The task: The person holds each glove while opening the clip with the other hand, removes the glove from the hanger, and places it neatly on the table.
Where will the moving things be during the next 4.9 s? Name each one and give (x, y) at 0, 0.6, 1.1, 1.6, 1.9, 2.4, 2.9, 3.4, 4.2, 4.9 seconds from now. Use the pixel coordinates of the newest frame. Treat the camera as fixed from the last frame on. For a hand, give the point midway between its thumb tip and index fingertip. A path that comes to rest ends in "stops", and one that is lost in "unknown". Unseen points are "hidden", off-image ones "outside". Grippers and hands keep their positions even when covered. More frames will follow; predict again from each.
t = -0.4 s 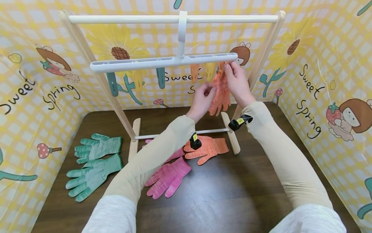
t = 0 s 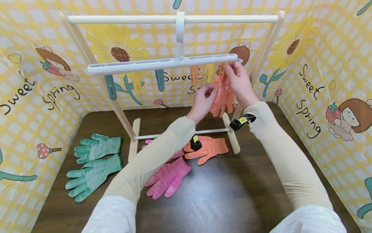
orange glove: (223, 95) (221, 100) (217, 106) (213, 110) (212, 113) (211, 119) (209, 131) (212, 145) (213, 169) (213, 172)
left hand: (211, 90) (212, 96) (208, 101) (204, 105) (203, 108) (202, 113) (201, 122) (205, 137) (211, 156) (211, 157)
right hand: (218, 66) (219, 65) (218, 68) (218, 68) (217, 70) (217, 79) (219, 92) (225, 105) (227, 123) (227, 131)

